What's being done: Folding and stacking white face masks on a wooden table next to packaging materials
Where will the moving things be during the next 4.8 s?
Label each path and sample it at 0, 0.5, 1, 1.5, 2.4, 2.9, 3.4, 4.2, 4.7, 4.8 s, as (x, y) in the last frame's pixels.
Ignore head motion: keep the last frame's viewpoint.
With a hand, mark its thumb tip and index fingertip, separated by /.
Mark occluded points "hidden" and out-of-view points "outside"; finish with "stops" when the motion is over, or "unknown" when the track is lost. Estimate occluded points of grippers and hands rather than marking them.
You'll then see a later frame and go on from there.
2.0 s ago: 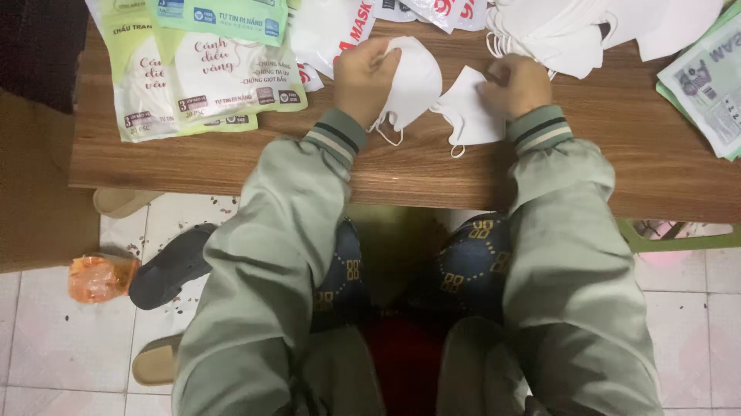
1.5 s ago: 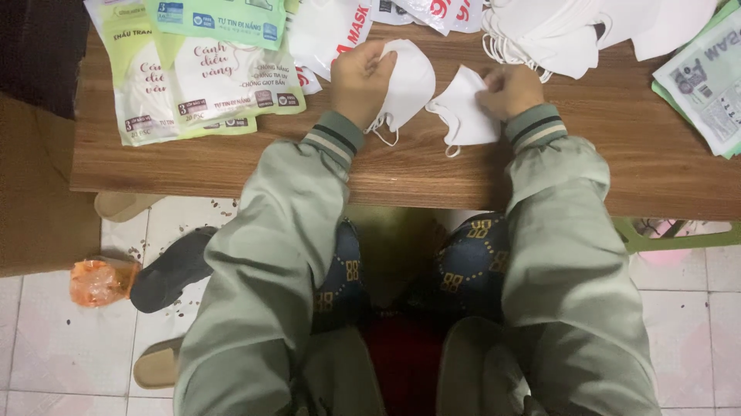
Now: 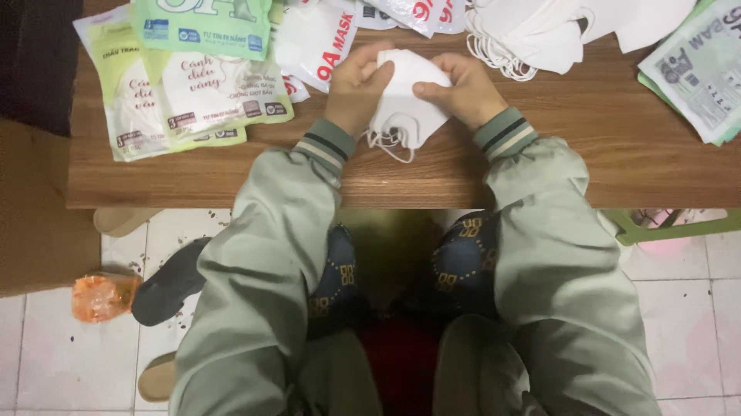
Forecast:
stack of folded white face masks: (401, 99) (417, 98) (429, 96) (430, 92) (432, 108) (432, 104) (430, 87) (422, 98) (436, 130) (435, 138)
single white face mask: hidden hidden hidden hidden (572, 80) (561, 79) (462, 115) (435, 102) hidden hidden
left hand: (393, 66)/(394, 46) (399, 91)/(411, 80) (412, 84)/(424, 77) (414, 81)/(424, 74) (421, 97)/(430, 91) (421, 95)/(430, 91) (456, 108)/(434, 82) (430, 85)/(415, 106) (417, 116)/(412, 132) (424, 131)/(406, 156)
right hand: (414, 88)/(422, 80) (444, 69)/(449, 59) (623, 40)/(621, 32) (611, 13)/outside (603, 72)/(611, 68) (557, 85)/(581, 58) (466, 86)/(464, 92) (456, 73)/(457, 84) (484, 39)/(483, 32) outside

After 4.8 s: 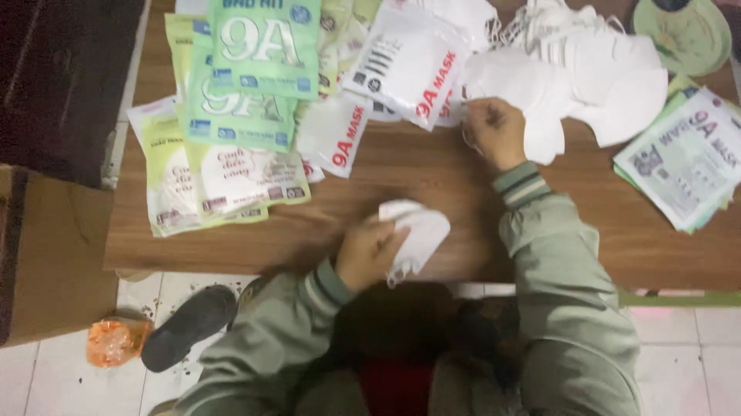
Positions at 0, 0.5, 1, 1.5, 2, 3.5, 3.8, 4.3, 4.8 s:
stack of folded white face masks: (417, 236) (383, 191) (376, 183) (385, 213) (381, 214) (359, 190) (364, 195) (370, 207) (375, 208)
loose bunch of white face masks: (469, 18) outside outside outside (574, 126) (593, 150) stops
left hand: (407, 231)/(393, 248) (373, 203)/(382, 188) (364, 195)/(372, 180) (375, 224)/(381, 210) (371, 222)/(375, 210) (349, 205)/(360, 191) (351, 210)/(360, 195) (363, 214)/(365, 202) (362, 205)/(339, 226)
right hand: (471, 108)/(468, 105) outside (432, 14)/outside outside (552, 128)/(566, 114) outside outside (505, 118)/(501, 102) (462, 44)/(461, 13)

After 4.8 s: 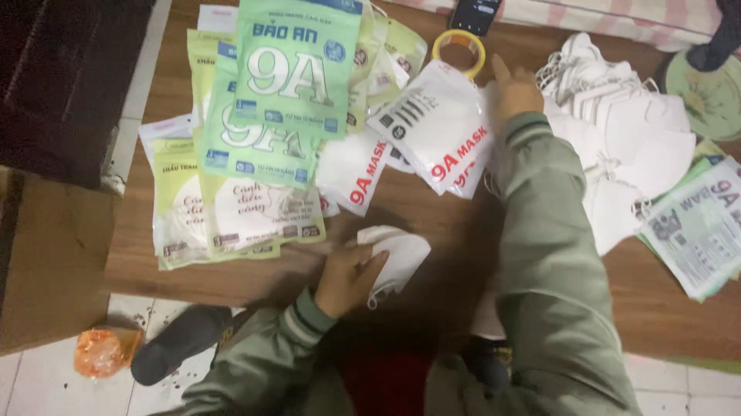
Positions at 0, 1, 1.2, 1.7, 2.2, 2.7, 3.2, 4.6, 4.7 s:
stack of folded white face masks: (397, 258) (393, 237) (395, 242) (395, 269) (395, 275) (412, 284) (434, 258) (412, 241) (411, 242)
loose bunch of white face masks: (614, 209) (614, 209) (614, 209) (614, 209) (614, 209) (593, 216) (590, 216) (563, 265) (578, 305)
left hand: (384, 252)/(358, 273) (382, 242)/(380, 249) (382, 246)/(390, 240) (381, 265)/(356, 282) (381, 260)/(372, 276) (398, 269)/(402, 272) (427, 236)/(402, 254) (402, 223)/(395, 241) (401, 225)/(402, 238)
right hand: (494, 84)/(496, 52) (489, 75)/(485, 26) (486, 80)/(498, 22) (574, 191)/(575, 166) (568, 240)/(601, 222) (577, 237)/(582, 232) (584, 227)/(597, 208) (593, 213)/(601, 200) (522, 222)/(540, 201)

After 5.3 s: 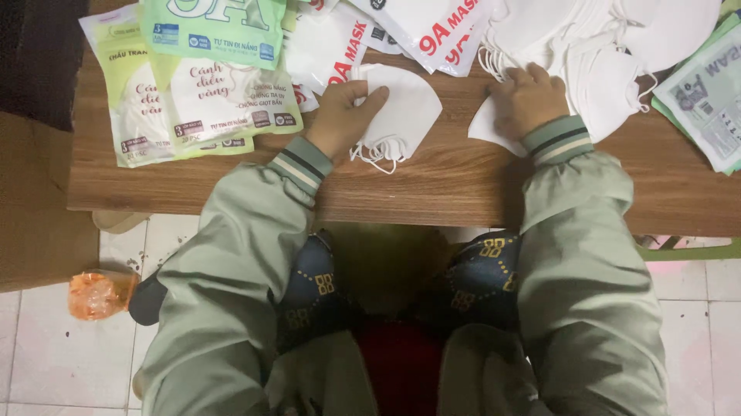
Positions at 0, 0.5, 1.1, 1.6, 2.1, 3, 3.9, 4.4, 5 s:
stack of folded white face masks: (398, 111) (397, 112) (400, 110) (392, 118) (410, 122) (407, 127) (409, 128) (414, 133) (418, 123)
single white face mask: (512, 113) (516, 113) (506, 93) (436, 118) (416, 121) hidden hidden hidden hidden
single white face mask: (489, 125) (489, 125) (489, 125) (489, 125) (489, 125) (491, 132) (462, 142) (442, 140) hidden
left hand: (385, 88)/(364, 115) (386, 90)/(375, 115) (387, 88)/(372, 115) (397, 94)/(364, 115) (398, 102)/(384, 124) (397, 105)/(378, 125) (402, 104)/(409, 109) (413, 112)/(413, 111) (400, 102)/(404, 111)
right hand: (501, 122)/(493, 86) (538, 96)/(543, 90) (536, 69)/(540, 67) (455, 91)/(461, 93) (471, 84)/(469, 83) (479, 126)/(496, 102) (438, 123)/(452, 108) (419, 126)/(430, 108) (545, 64)/(540, 60)

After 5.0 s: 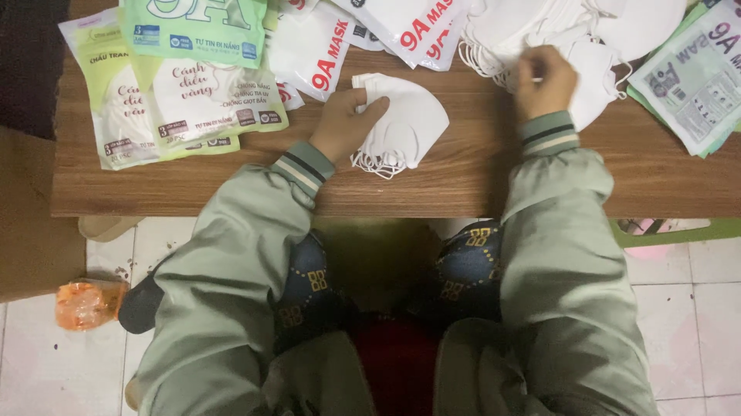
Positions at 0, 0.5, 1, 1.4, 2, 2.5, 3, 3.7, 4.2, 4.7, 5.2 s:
stack of folded white face masks: (404, 120) (406, 118) (404, 117) (401, 117) (403, 118) (402, 117) (400, 116) (409, 119) (417, 119) (420, 111) (399, 107)
loose bunch of white face masks: (588, 79) (571, 67) (569, 66) (572, 64) (560, 67) (576, 61) (587, 73) (581, 82) stops
left hand: (385, 100)/(390, 109) (388, 97)/(394, 107) (388, 96)/(391, 109) (386, 96)/(392, 104) (388, 98)/(387, 112) (387, 97)/(385, 113) (381, 94)/(389, 99) (376, 72)/(374, 67) (396, 73)/(396, 80) (381, 62)/(377, 78) (381, 94)/(345, 48)
right hand: (525, 60)/(519, 56) (576, 98)/(586, 77) (566, 106)/(594, 78) (588, 90)/(612, 75) (557, 94)/(583, 58) (557, 100)/(540, 73) (523, 77)/(543, 21) (428, 125)/(427, 115) (417, 135)/(421, 112) (429, 112)/(431, 93) (448, 117)/(426, 98)

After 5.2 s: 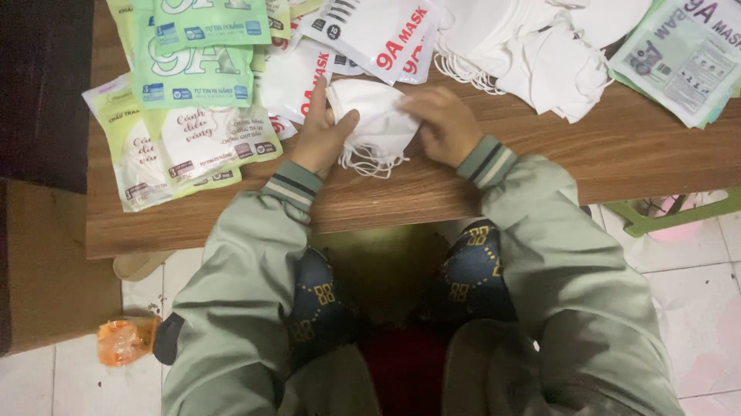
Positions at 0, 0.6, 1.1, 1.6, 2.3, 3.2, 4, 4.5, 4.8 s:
stack of folded white face masks: (375, 121) (393, 143) (374, 120) (363, 132) (369, 138) (370, 140) stops
left hand: (357, 112)/(321, 77) (382, 136)/(373, 95) (342, 85)/(364, 106) (328, 87)/(351, 126) (334, 88)/(358, 124) stops
right hand: (423, 124)/(396, 110) (399, 143)/(394, 130) (380, 117)/(382, 97) (387, 122)/(378, 113) (395, 109)/(396, 64) (402, 110)/(396, 107) (398, 121)/(397, 110) (396, 128)/(390, 104) (395, 126)/(391, 114)

